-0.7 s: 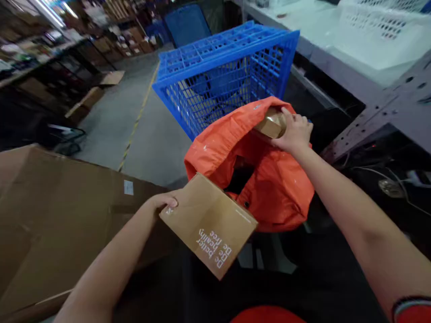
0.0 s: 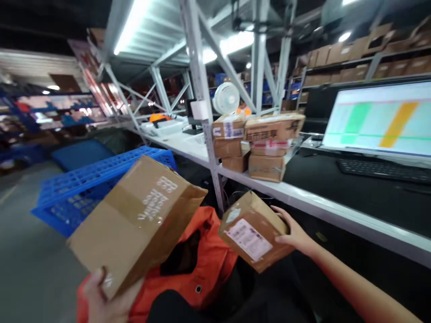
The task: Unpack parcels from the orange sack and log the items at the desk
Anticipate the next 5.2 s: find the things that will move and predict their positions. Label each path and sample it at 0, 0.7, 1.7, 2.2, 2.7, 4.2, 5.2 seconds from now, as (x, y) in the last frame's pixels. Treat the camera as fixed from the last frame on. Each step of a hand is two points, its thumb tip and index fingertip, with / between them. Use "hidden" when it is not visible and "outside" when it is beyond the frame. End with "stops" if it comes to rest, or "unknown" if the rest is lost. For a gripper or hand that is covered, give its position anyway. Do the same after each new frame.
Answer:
cardboard box with white printed slogan: (135, 223) (329, 173) (303, 166) stops
small brown parcel with shipping label: (255, 231) outside outside (425, 185) (409, 179) outside outside
left hand: (115, 263)/(123, 240) (318, 207)/(342, 191) (425, 242)/(381, 204) (416, 198)/(374, 167) (414, 202)/(370, 174) (393, 184)/outside outside/(417, 168)
right hand: (274, 238)/(271, 207) outside outside unknown

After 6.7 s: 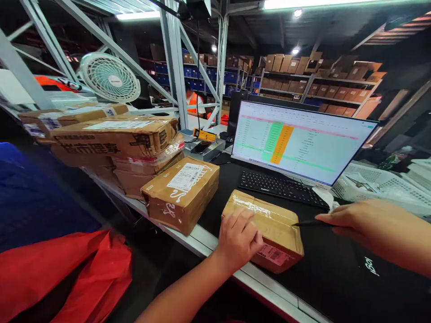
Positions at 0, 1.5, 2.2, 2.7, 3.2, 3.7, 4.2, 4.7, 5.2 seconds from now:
small brown parcel with shipping label: (264, 230) (266, 227) (268, 233) (267, 242) (265, 252) (268, 263) (258, 241) (253, 225) (247, 225)
slim black utility knife: (311, 223) (313, 226) hidden hidden (335, 242) stops
left hand: (257, 228)/(257, 229) (260, 220)/(256, 217) (274, 244)/(254, 237) (269, 272)/(253, 247) (259, 275)/(245, 289) (277, 299)/(263, 309) (252, 250)/(249, 250) (264, 219)/(248, 210) (249, 201)/(243, 202)
right hand: (332, 225)/(321, 217) (321, 228)/(313, 222) (271, 230)/(258, 201) (277, 231)/(260, 219) (274, 233)/(272, 230) (227, 231)/(227, 226) (245, 192)/(236, 194) (264, 222)/(270, 226) (261, 210)/(266, 223)

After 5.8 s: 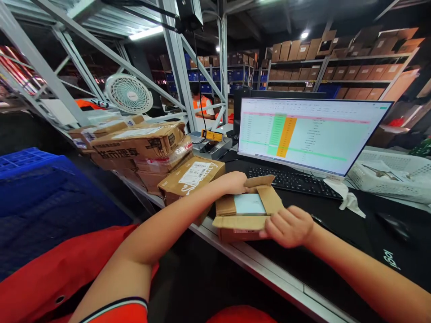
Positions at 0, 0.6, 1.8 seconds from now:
small brown parcel with shipping label: (248, 212) (244, 209) (247, 221)
left hand: (250, 191)/(243, 189) (247, 189)/(253, 172) (222, 245)/(210, 213)
right hand: (263, 224)/(272, 223) (258, 211)/(258, 215) (274, 205)/(267, 179)

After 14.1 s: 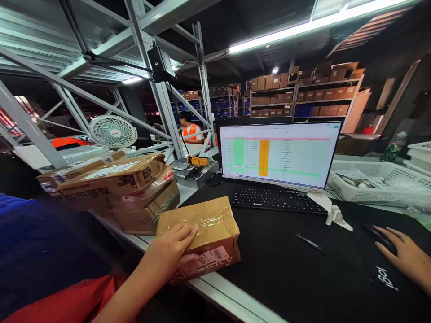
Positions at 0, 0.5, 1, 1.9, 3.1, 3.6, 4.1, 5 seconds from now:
cardboard box with white printed slogan: (200, 237) (194, 242) (190, 242) (206, 243) (217, 277) (213, 264) (226, 260) (226, 259)
slim black utility knife: (314, 246) (314, 246) (311, 243) (243, 263) (197, 219) (239, 239) (296, 240) (251, 215)
left hand: (198, 249)/(199, 229) (176, 257)/(184, 243) (233, 242)/(226, 236) (212, 264)/(215, 264) (199, 285)/(203, 265) (203, 282)/(202, 265) (216, 263)/(217, 232) (228, 243)/(215, 239)
right hand: (378, 239)/(376, 229) (380, 239)/(380, 228) (316, 249)/(316, 244) (264, 266)/(251, 252) (202, 220)/(208, 225) (254, 245)/(246, 250) (295, 235)/(299, 224) (241, 241)/(243, 216)

